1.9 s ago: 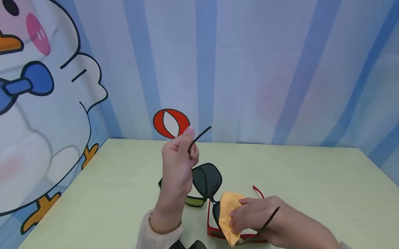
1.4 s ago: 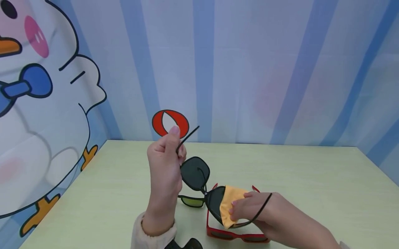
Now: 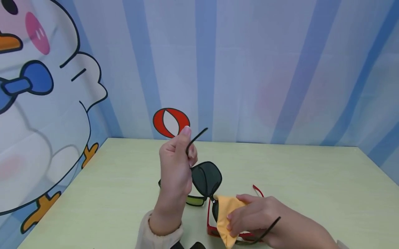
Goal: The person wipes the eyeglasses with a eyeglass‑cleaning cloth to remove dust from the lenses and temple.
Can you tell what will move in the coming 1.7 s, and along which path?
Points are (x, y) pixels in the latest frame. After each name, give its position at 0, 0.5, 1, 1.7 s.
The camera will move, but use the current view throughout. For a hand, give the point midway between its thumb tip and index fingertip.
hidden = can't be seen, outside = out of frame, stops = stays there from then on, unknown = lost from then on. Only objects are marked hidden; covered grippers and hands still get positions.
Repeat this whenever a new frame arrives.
black sunglasses with dark lenses: (213, 199) (210, 186) (210, 184) (220, 193)
orange eyeglass-cleaning cloth: (228, 219) (238, 197) (236, 193) (231, 200)
right hand: (233, 228) (236, 207) (238, 202) (232, 205)

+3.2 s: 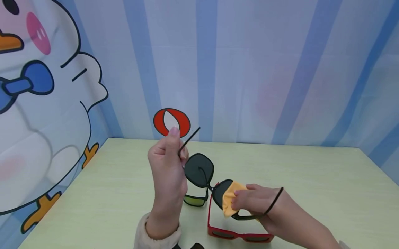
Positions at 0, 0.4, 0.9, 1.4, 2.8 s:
black sunglasses with dark lenses: (210, 187) (208, 192) (211, 198) (211, 198) (198, 197)
orange eyeglass-cleaning cloth: (233, 198) (224, 206) (224, 216) (225, 218) (219, 225)
left hand: (181, 141) (183, 142) (199, 143) (199, 143) (183, 135)
right hand: (235, 203) (226, 210) (226, 223) (229, 222) (223, 214)

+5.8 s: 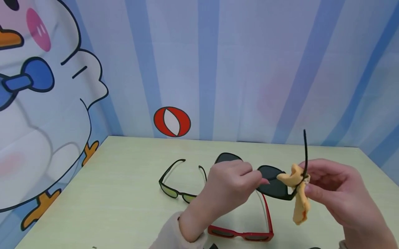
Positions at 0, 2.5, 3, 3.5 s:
black sunglasses with dark lenses: (254, 174) (268, 186) (267, 195) (276, 198)
orange eyeglass-cleaning cloth: (298, 192) (268, 194) hidden hidden
left hand: (255, 180) (258, 164) (264, 169) (268, 169)
right hand: (290, 172) (258, 165) unknown

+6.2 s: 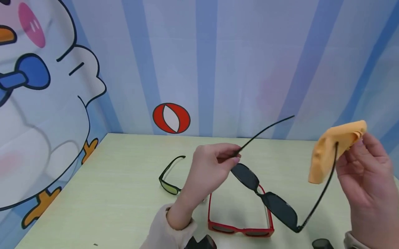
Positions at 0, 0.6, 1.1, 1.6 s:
black sunglasses with dark lenses: (259, 194) (244, 167) (274, 174) (295, 188)
orange eyeglass-cleaning cloth: hidden (311, 179) (333, 178) (344, 177)
left hand: (237, 152) (218, 142) (244, 155) (262, 171)

